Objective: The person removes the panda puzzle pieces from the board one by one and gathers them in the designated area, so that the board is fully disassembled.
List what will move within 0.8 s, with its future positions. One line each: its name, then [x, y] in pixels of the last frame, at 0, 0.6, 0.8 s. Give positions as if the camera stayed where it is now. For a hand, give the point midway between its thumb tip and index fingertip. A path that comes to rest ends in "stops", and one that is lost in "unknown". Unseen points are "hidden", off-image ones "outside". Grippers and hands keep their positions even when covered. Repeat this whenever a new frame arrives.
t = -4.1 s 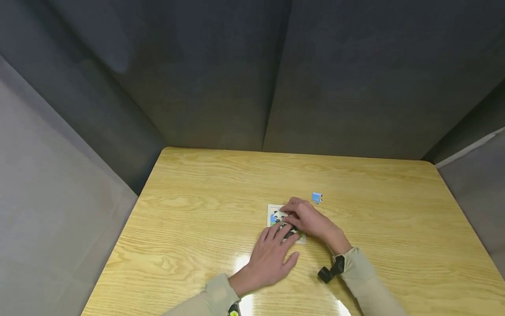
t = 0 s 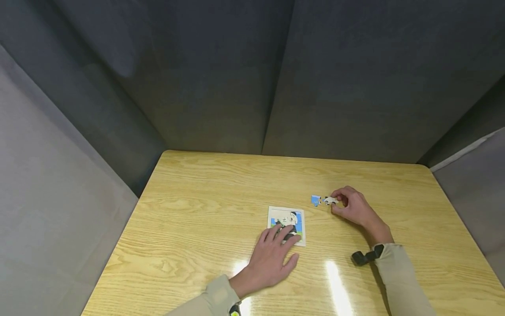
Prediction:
right hand: [337, 200] [327, 202] [316, 209]

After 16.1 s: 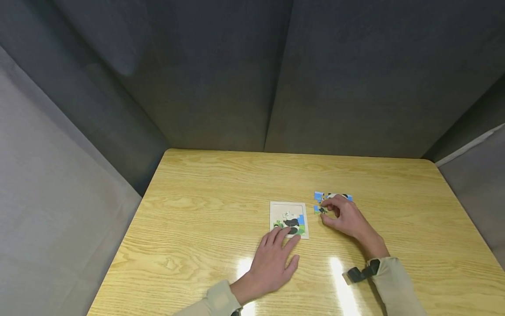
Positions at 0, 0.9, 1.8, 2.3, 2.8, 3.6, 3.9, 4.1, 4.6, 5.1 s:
right hand: [327, 210] [324, 210] [299, 217] stops

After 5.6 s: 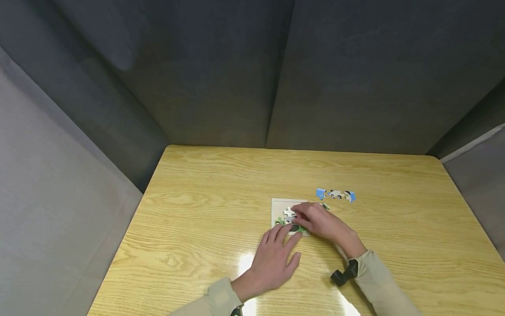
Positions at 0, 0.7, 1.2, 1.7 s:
black and white panda body puzzle piece: [290, 214] [293, 216] [295, 218] [301, 217]
right hand: [299, 216] [303, 218] [305, 218] [311, 217]

